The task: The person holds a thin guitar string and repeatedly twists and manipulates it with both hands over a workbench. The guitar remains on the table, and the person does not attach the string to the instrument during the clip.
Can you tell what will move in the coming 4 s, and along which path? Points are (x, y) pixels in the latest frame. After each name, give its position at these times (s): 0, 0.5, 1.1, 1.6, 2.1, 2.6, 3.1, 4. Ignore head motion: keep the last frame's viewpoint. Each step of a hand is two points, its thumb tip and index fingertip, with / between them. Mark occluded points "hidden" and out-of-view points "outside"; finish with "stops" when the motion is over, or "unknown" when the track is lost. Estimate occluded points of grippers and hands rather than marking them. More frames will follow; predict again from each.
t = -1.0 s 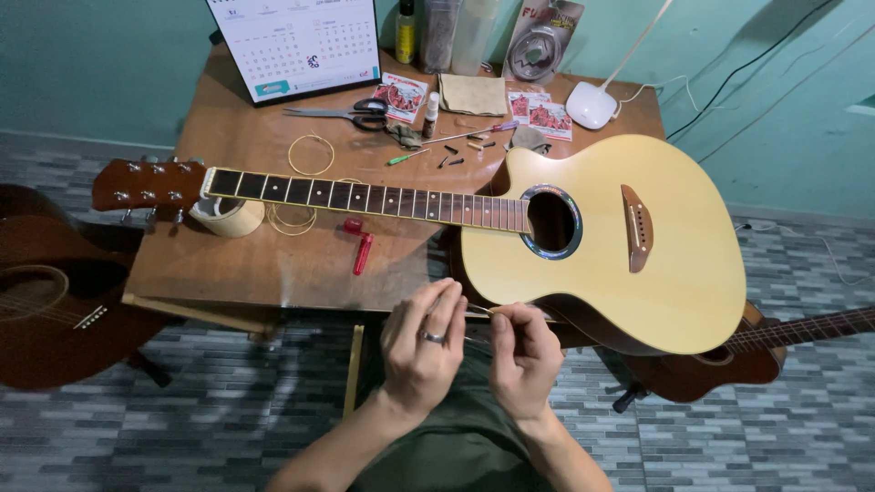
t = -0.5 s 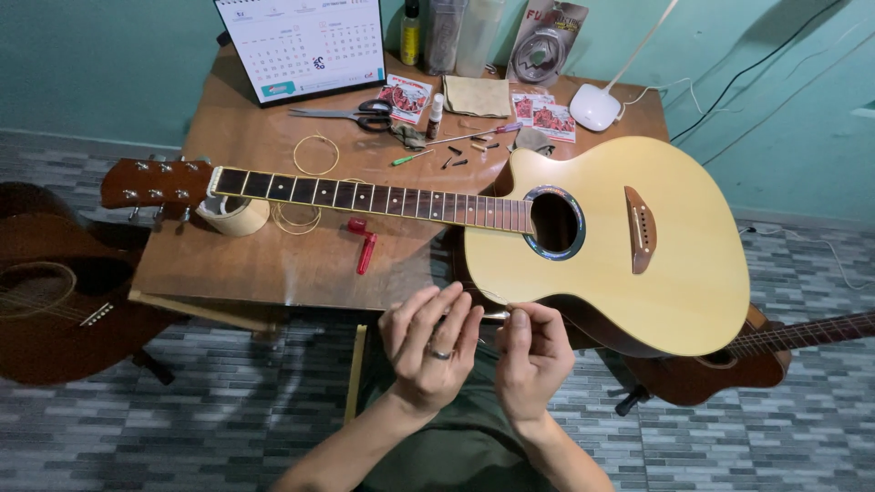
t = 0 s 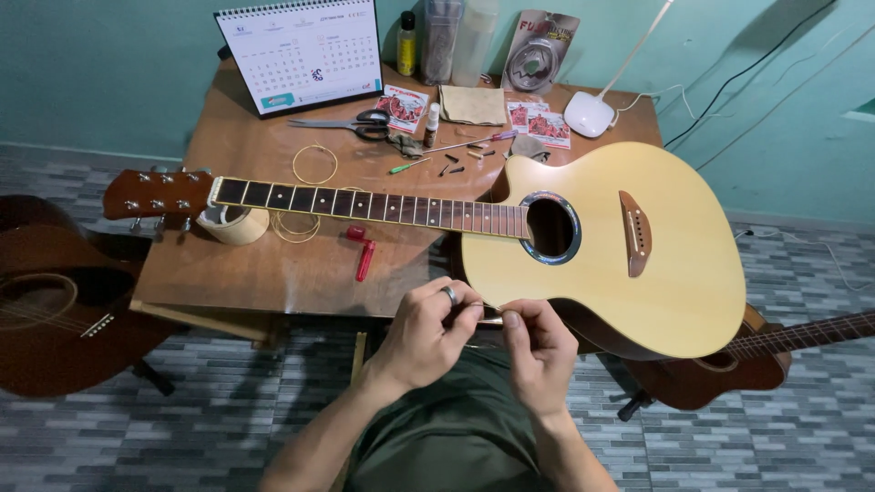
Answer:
coiled guitar string: (491, 316) (480, 319) (475, 317) (469, 323) (467, 319) (475, 312) (484, 318) (483, 325)
left hand: (476, 307)/(479, 313) (459, 324)/(431, 334) (459, 317)/(464, 307) (464, 321)/(465, 326) (439, 350)/(475, 321) (467, 307)/(462, 281) (479, 314)/(472, 301) (477, 327)/(477, 337)
right hand: (512, 315)/(503, 314) (493, 323)/(488, 333) (500, 317)/(492, 334) (479, 326)/(473, 308) (491, 307)/(478, 309) (480, 303)/(479, 304) (497, 304)/(504, 302) (493, 326)/(486, 323)

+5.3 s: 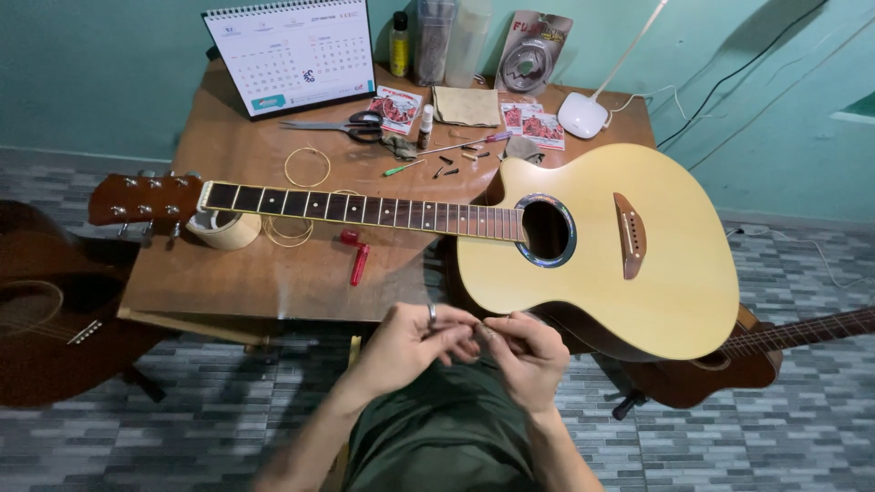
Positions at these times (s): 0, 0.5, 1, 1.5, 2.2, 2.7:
coiled guitar string: (480, 328) (480, 322) (473, 320) (472, 323) (474, 319) (476, 310)
left hand: (469, 333)/(483, 327) (467, 328)/(466, 323) (470, 309)/(461, 307) (462, 323)/(471, 314) (468, 308)/(458, 299) (477, 321)/(456, 267)
right hand: (484, 327)/(487, 324) (494, 315)/(494, 311) (475, 312)/(472, 311) (481, 315)/(479, 312) (487, 310)/(484, 316) (488, 318)/(482, 318)

